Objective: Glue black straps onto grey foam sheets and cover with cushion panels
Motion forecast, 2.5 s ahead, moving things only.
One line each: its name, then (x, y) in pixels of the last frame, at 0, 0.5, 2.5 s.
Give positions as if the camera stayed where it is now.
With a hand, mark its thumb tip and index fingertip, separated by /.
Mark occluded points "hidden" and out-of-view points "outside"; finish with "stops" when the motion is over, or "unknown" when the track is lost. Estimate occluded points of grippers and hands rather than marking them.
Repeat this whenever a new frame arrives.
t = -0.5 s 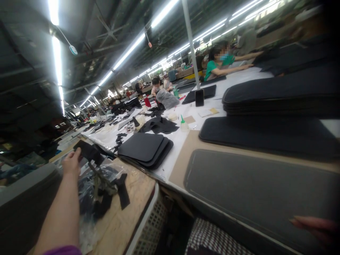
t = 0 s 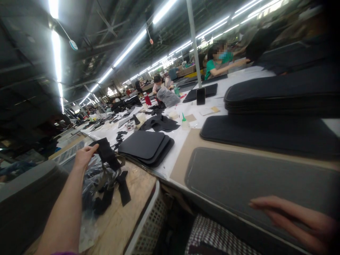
black strap: (105, 151) (106, 161) (236, 232)

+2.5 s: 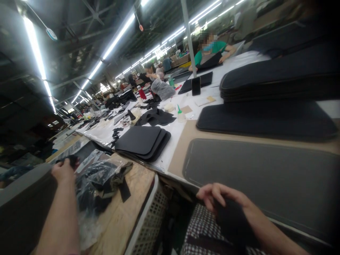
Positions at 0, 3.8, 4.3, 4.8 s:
black strap: hidden (293, 185) (305, 188) (301, 185)
black strap: (234, 223) hidden (339, 216) (313, 214)

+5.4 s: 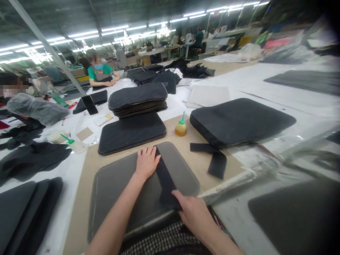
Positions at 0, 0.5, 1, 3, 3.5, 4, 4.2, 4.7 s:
black strap: (170, 201) (177, 238) (170, 213) (116, 187) (119, 182) (118, 189) (115, 190) (107, 195)
left hand: (160, 156)/(158, 148) (160, 154)/(157, 148) (143, 170)/(146, 162) (108, 165)/(108, 169) (115, 159)/(114, 163) (116, 159)/(116, 160) (116, 163)/(120, 162) (117, 171)/(118, 165)
right hand: (185, 207)/(173, 196) (193, 223)/(173, 210) (163, 210)/(165, 204) unknown

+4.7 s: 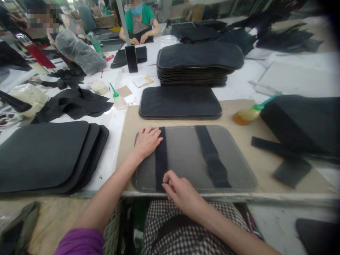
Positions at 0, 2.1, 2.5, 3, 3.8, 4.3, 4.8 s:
black strap: (161, 158) hidden (275, 148) stops
black fabric cover panel: (311, 120) (311, 120) (311, 123) (306, 126) (324, 117) (314, 108) (307, 126)
left hand: (162, 138)/(162, 132) (195, 136)/(194, 122) (244, 152)/(252, 142) (271, 156)/(274, 148) (322, 165)/(307, 149) outside/(335, 157) outside
right hand: (166, 185)/(165, 185) outside outside outside outside outside unknown

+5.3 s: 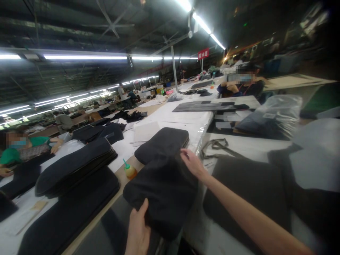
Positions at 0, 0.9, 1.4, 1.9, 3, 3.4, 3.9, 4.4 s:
black fabric cover panel: (162, 193) (142, 227) outside outside outside outside outside outside
left hand: (148, 198)/(146, 195) outside/(54, 240) outside outside outside outside outside outside
right hand: (179, 157)/(178, 154) (175, 172)/(171, 158) (116, 222)/(115, 206) (130, 230)/(128, 224) (133, 227)/(130, 222) (133, 227)/(130, 222) (133, 228)/(132, 221) (133, 230)/(132, 222)

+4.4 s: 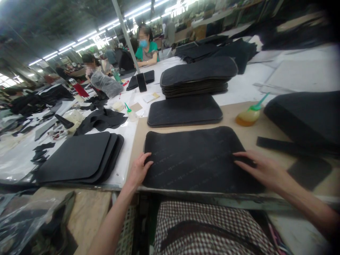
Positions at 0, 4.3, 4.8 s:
right hand: (237, 162)/(234, 156) (198, 174)/(202, 155) (246, 185)/(253, 165)

